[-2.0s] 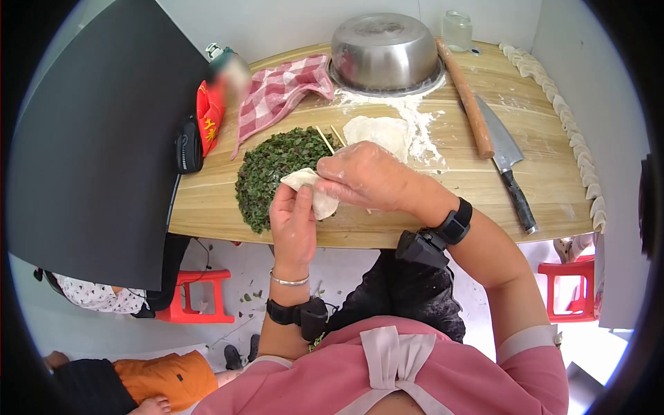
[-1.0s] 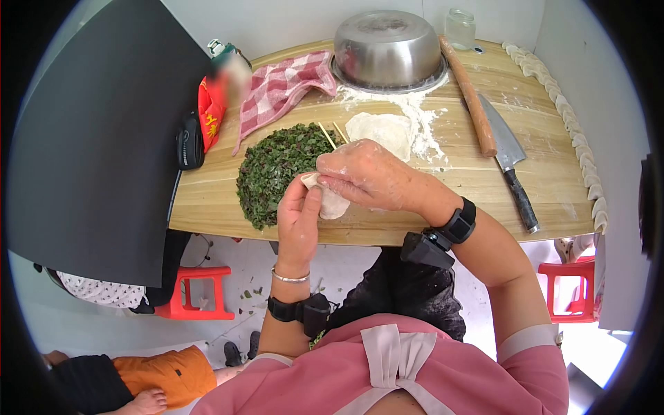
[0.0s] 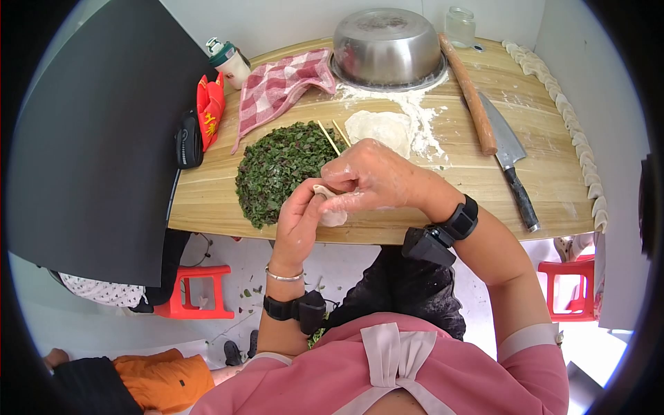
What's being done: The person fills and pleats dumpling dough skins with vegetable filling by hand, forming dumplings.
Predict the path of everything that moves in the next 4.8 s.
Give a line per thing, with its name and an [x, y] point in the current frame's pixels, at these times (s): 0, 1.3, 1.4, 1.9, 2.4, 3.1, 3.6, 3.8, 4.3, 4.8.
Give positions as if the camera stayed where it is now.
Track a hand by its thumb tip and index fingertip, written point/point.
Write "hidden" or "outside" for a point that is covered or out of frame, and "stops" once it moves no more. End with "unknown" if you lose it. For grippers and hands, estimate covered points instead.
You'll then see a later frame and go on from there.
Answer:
white folded dumpling: [331, 206] [342, 211] [341, 210] [339, 201] [331, 189] [318, 181] [316, 183] [312, 179] [309, 176] [308, 173]
left hand: [319, 195]/[331, 180] [333, 189]/[343, 175] [333, 189]/[341, 169] [328, 185]/[339, 171] [322, 180]/[334, 167] [315, 181]/[322, 170] [317, 182]/[322, 170] [314, 180]/[319, 170] [308, 177]/[312, 164] [304, 176]/[312, 165]
right hand: [331, 200]/[347, 187] [326, 184]/[340, 178] [326, 179]/[341, 175] [325, 173]/[337, 172] [325, 166]/[338, 165] [327, 166]/[338, 167] [326, 170]/[340, 172] [326, 172]/[338, 171] [326, 168]/[336, 165] [328, 163]/[339, 164]

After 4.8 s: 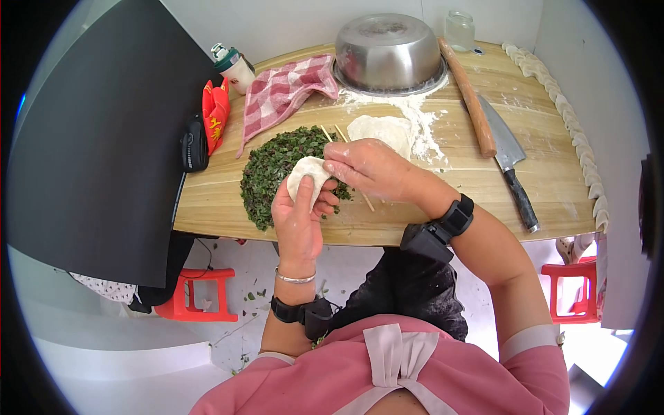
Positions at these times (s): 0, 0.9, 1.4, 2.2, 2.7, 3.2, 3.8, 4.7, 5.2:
white folded dumpling: [309, 175] [321, 175] [326, 159] [543, 109] [535, 77] hidden hidden hidden hidden
left hand: [306, 178]/[313, 167] [318, 180]/[306, 164] [311, 181]/[318, 186] [348, 212]/[343, 218] [358, 199]/[350, 208] unknown
right hand: [328, 165]/[339, 167] [330, 189]/[317, 160] [339, 167]/[323, 149] [547, 112]/[545, 102] [537, 81]/[534, 73] unknown

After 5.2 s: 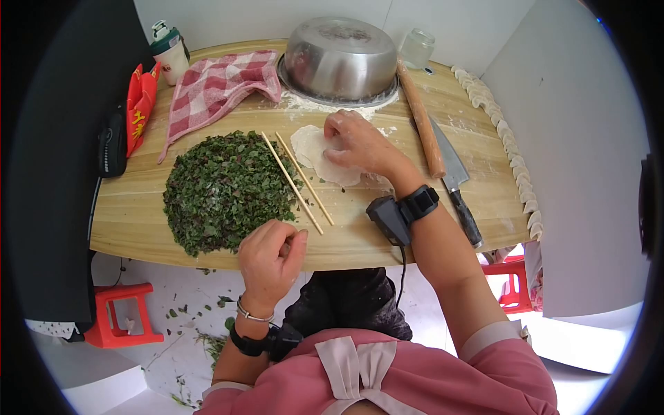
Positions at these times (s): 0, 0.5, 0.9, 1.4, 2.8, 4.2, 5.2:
round white dumpling skin: [328, 156] [328, 156] [333, 158] [336, 158] [307, 185] [224, 217] [260, 220]
right hand: [330, 152]/[333, 135] [336, 154]/[341, 137] [341, 145]/[344, 138] [332, 141]/[332, 138] [311, 161]/[305, 160] [275, 209]/[275, 198] [274, 213]/[265, 207]

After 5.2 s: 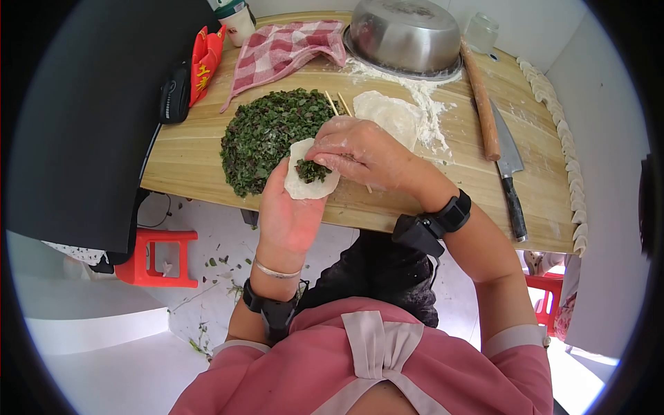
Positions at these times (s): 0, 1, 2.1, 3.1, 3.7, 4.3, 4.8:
round white dumpling skin: [311, 169] [309, 168] [302, 135] [315, 166] [299, 157] [299, 162] [301, 168]
pinch of chopped green filling: [312, 170] [310, 167] [304, 137] hidden hidden hidden hidden
left hand: [284, 160]/[308, 141] [277, 159]/[300, 140] [287, 156]/[299, 114] [324, 163]/[321, 142] [293, 159]/[291, 142] [302, 163]/[300, 147] [308, 165]/[307, 157]
right hand: [325, 159]/[316, 153] [329, 153]/[328, 144] [328, 154]/[328, 142] [332, 151]/[335, 141] [328, 171]/[341, 155] [321, 163]/[333, 155] [323, 171]/[334, 158]

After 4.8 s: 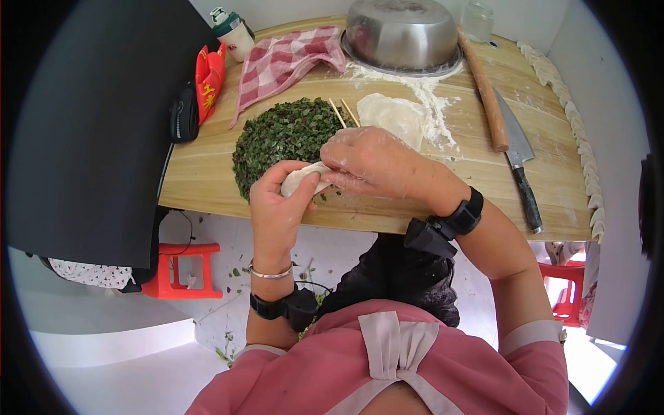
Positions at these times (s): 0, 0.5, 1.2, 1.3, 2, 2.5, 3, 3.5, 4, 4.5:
round white dumpling skin: [307, 178] [308, 179] [310, 187] [308, 185] [303, 175] [307, 175] [313, 175] [319, 181] [323, 185] [325, 186]
left hand: [314, 175]/[313, 166] [312, 177]/[312, 166] [319, 186]/[317, 171] [322, 184]/[319, 167] [300, 175]/[301, 158] [300, 174]/[300, 158] [308, 174]/[312, 156] [308, 175]/[314, 158] [311, 179]/[322, 160] [313, 180]/[318, 160]

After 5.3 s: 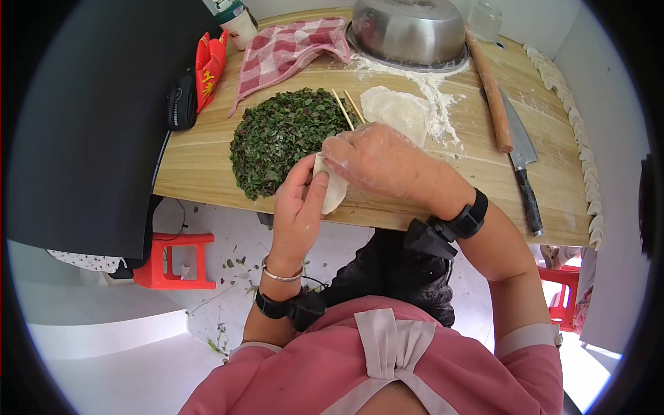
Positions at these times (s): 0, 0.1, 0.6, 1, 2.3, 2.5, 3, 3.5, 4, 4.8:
round white dumpling skin: [331, 184] [328, 182] [330, 184] [334, 192] [344, 195] [344, 196] [335, 184] [334, 178] [330, 177] [338, 179]
left hand: [321, 174]/[326, 157] [320, 174]/[328, 159] [326, 176]/[331, 160] [330, 181]/[332, 166] [339, 183]/[345, 172] [336, 181]/[345, 171] [322, 166]/[334, 159] [316, 163]/[334, 156] [319, 169]/[327, 162] [312, 168]/[333, 166]
right hand: [333, 169]/[337, 155] [334, 169]/[337, 153] [329, 179]/[346, 161] [335, 176]/[346, 166] [331, 158]/[351, 159] [330, 168]/[346, 161] [330, 158]/[343, 159] [331, 151]/[347, 161] [333, 158]/[344, 159] [338, 162]/[347, 162]

